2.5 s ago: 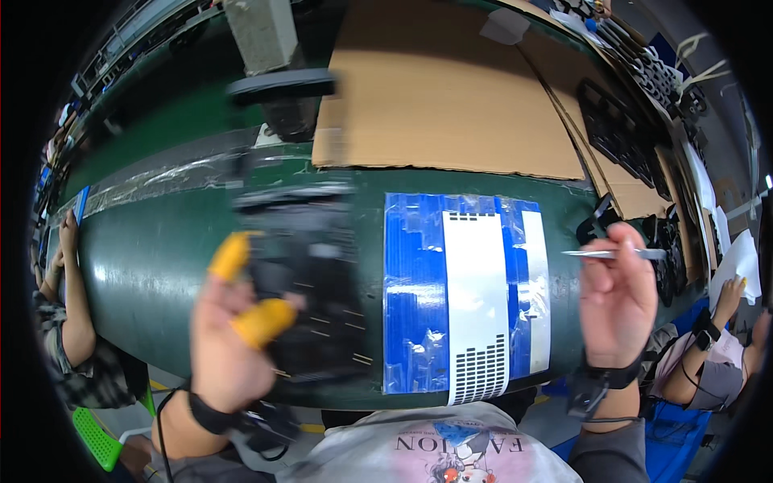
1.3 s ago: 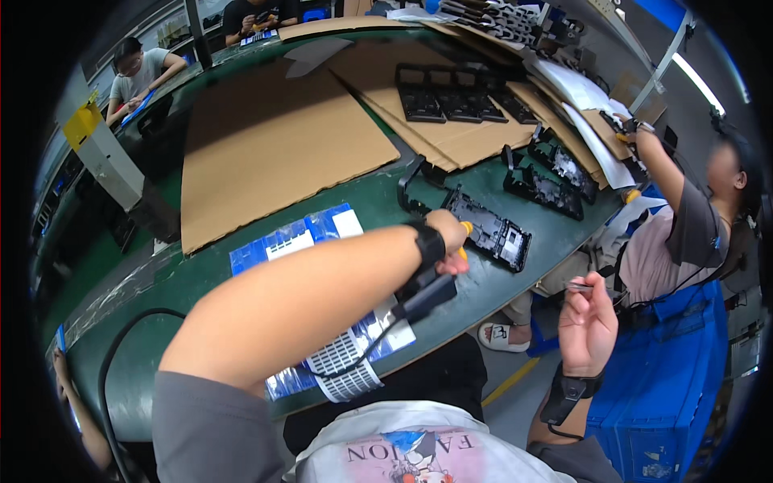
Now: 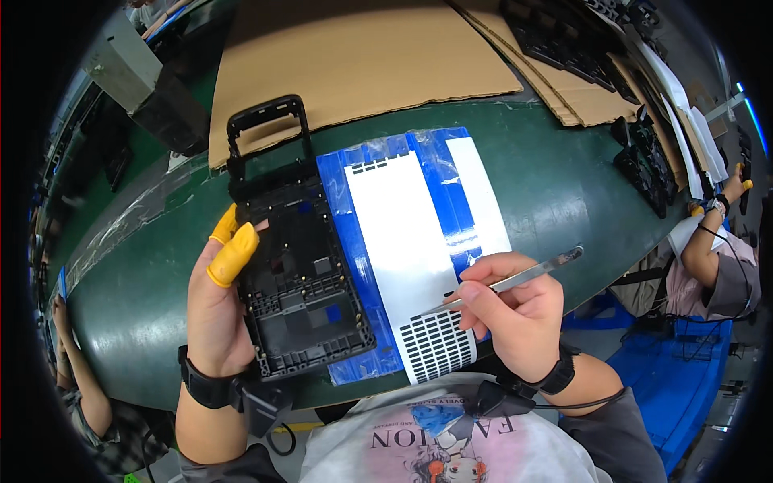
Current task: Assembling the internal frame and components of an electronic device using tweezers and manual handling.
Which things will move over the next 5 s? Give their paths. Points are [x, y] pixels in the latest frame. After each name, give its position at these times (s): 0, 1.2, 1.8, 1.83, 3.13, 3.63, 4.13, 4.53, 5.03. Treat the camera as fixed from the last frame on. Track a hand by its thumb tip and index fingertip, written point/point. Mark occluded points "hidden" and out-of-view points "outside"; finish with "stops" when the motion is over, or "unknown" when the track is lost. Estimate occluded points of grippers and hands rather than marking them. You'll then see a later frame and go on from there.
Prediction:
metal tweezers: [507, 283] [442, 277] [479, 274] [507, 270] [508, 266] [431, 274] [420, 275] stops
black plastic device housing: [290, 260] [327, 251] [336, 242] [316, 240] [308, 261] [321, 264] stops
left hand: [244, 232]/[262, 204] [290, 262]/[292, 206] [351, 342]/[273, 201] [344, 343]/[265, 200] [272, 271]/[280, 209] [272, 274]/[285, 218] [271, 284]/[280, 226] [273, 285]/[277, 226] unknown
right hand: [470, 294]/[467, 276] [410, 291]/[400, 265] [480, 266]/[469, 243] [508, 257]/[496, 235] [504, 259]/[495, 219] [398, 284]/[390, 248] [395, 289]/[384, 252] [399, 286]/[388, 254] [396, 281]/[383, 250]

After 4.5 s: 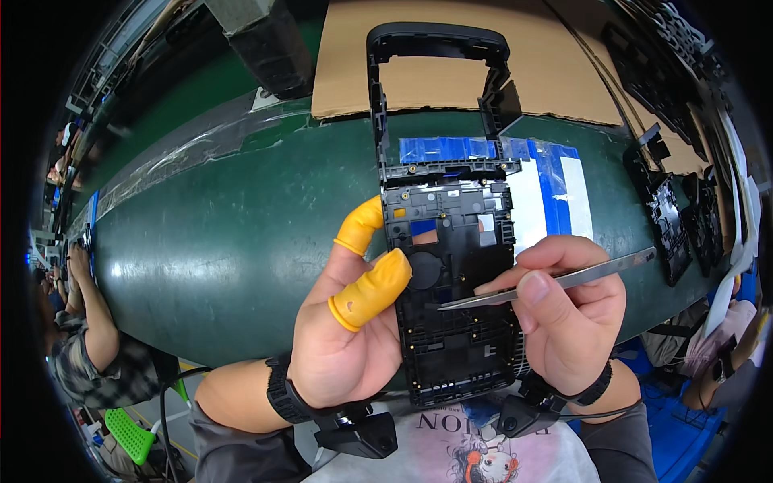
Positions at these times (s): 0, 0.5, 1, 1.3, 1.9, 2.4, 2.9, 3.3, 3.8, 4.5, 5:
metal tweezers: [553, 283] [549, 278] [551, 281] [577, 274] [671, 302] [684, 331] [701, 371] [701, 372] [620, 286] [608, 278] [597, 307]
black plastic device housing: [452, 251] [451, 253] [451, 254] [446, 261] [187, 81] hidden hidden hidden hidden hidden hidden
black plastic device housing: [665, 217] [665, 217] [665, 217] [665, 217] [665, 217] [665, 217] [674, 227] [699, 225] [512, 250] [586, 238] [583, 254]
right hand: [531, 287]/[527, 254] [530, 282]/[521, 248] [527, 277]/[523, 252] [602, 258]/[579, 228] [686, 298]/[675, 284] [684, 329]/[685, 316] [707, 371]/[707, 357] [710, 372]/[708, 361] [589, 289]/[592, 267] [582, 283]/[583, 265] [566, 316]/[572, 281]

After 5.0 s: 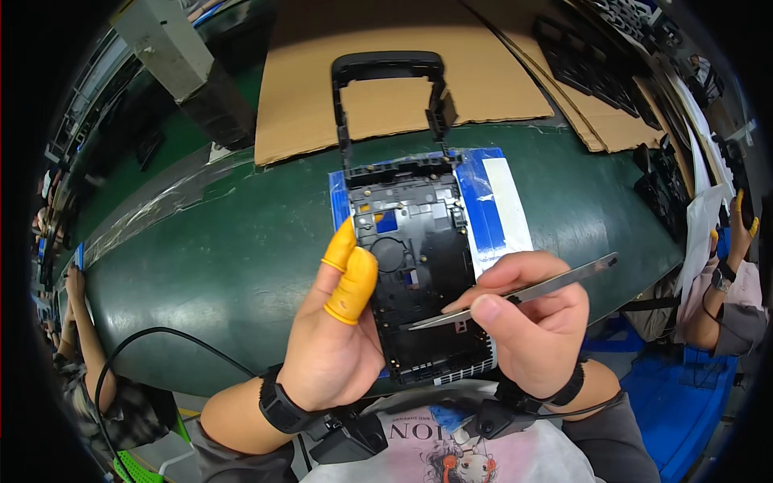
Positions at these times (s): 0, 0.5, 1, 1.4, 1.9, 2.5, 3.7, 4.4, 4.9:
metal tweezers: [517, 296] [506, 288] [505, 286] [569, 294] [632, 276] [652, 299] [558, 275] [583, 291] [513, 283]
black plastic device housing: [415, 248] [408, 245] [402, 242] [309, 273] [146, 147] hidden hidden hidden hidden
black plastic device housing: hidden [576, 146] [576, 146] [576, 146] [576, 146] [576, 146] [402, 233] [432, 224] [405, 237]
right hand: [484, 309]/[485, 275] [479, 298]/[480, 267] [470, 297]/[470, 268] [556, 299]/[548, 272] [634, 274]/[628, 264] [666, 294]/[659, 288] [523, 284]/[523, 272] [557, 302]/[554, 279] [477, 297]/[475, 267]

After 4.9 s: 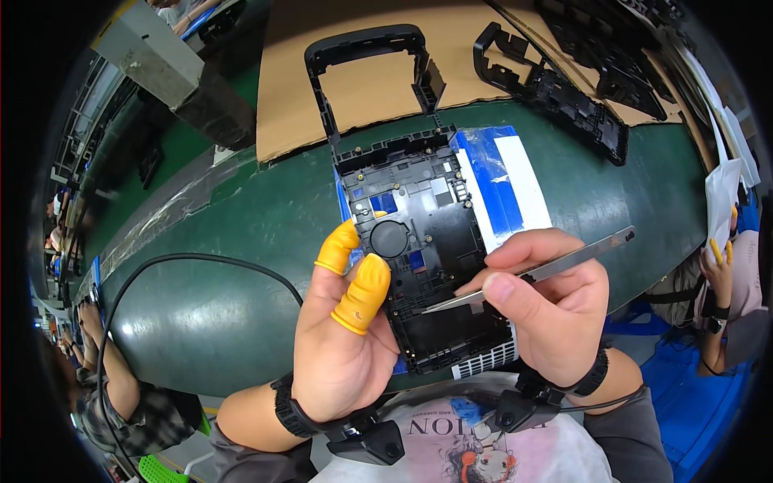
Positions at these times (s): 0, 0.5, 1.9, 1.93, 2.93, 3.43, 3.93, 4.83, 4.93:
metal tweezers: [534, 274] [533, 271] [570, 299] [557, 301] [532, 276] [656, 252] [675, 277] [645, 292] [624, 277]
black plastic device housing: [413, 229] [413, 227] [418, 270] [417, 274] [409, 266] [119, 218] hidden hidden hidden
black plastic device housing: [562, 100] [562, 100] [562, 100] [562, 100] [562, 100] [562, 100] [562, 100] [378, 31] [308, 71]
left hand: [373, 260]/[378, 216] [386, 273]/[379, 214] [342, 252]/[371, 206] [344, 256]/[373, 209] [414, 326]/[352, 213] [110, 205]/[110, 195] [158, 119]/[143, 106] [338, 4]/[370, 6] [241, 65]/[291, 54]
right hand: [495, 290]/[492, 257] [489, 286]/[488, 258] [547, 301]/[545, 261] [532, 303]/[529, 263] [494, 291]/[487, 257] [656, 249]/[649, 222] [682, 272]/[678, 257] [638, 293]/[633, 274] [608, 284]/[602, 263]

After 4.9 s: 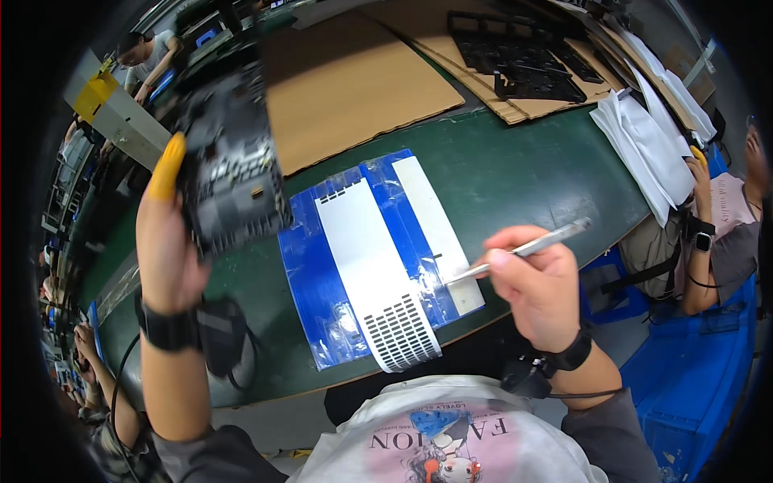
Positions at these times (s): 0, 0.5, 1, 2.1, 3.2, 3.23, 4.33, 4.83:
metal tweezers: [519, 251] [475, 258] [463, 260] [385, 269] [443, 264] [428, 262] [364, 260] [540, 221]
black plastic device housing: [227, 145] [289, 244] [297, 246] [281, 243] [288, 256] [287, 258] [272, 268] [136, 234]
left hand: [186, 148]/[216, 134] [256, 272]/[253, 241] [277, 271]/[278, 241] [305, 315]/[261, 243] [243, 266]/[260, 231] [251, 266]/[264, 230] [280, 304]/[246, 244] [118, 233]/[122, 225]
right hand: [500, 261]/[493, 244] [445, 272]/[442, 253] [437, 274]/[432, 251] [356, 289]/[351, 264] [419, 270]/[415, 244] [405, 266]/[404, 238] [353, 265]/[350, 239] [541, 215]/[525, 193]

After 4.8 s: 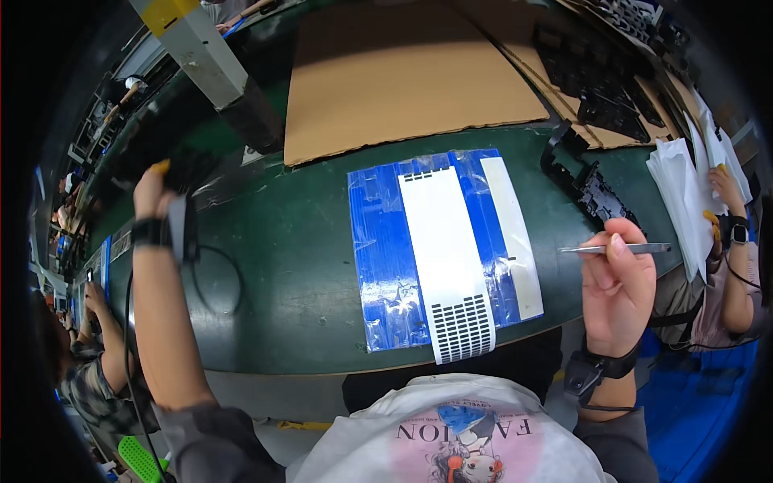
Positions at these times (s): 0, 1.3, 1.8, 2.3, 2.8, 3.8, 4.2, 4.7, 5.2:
metal tweezers: [616, 249] [619, 214] [487, 146] [494, 151] [468, 237] [515, 232] [614, 220] [677, 269] [710, 333]
black plastic device housing: [592, 193] [427, 184] [334, 214] [351, 199] [370, 206] [319, 214] [189, 174] hidden hidden
black plastic device housing: hidden hidden hidden hidden hidden [611, 184] [611, 184] [611, 184] [619, 212]
left hand: [161, 166]/[168, 160] [382, 160]/[385, 131] [293, 192]/[322, 185] [309, 195]/[332, 181] [333, 210]/[350, 185] [296, 260]/[294, 195] [191, 177]/[199, 168] [347, 141]/[350, 123] [600, 197]/[590, 221]
right hand: [618, 244]/[608, 221] [602, 207]/[595, 196] [457, 153]/[456, 145] [472, 160]/[466, 151] [434, 254]/[429, 229] [508, 234]/[497, 206] [612, 217]/[600, 194] [684, 266]/[680, 251] [718, 330]/[720, 311]

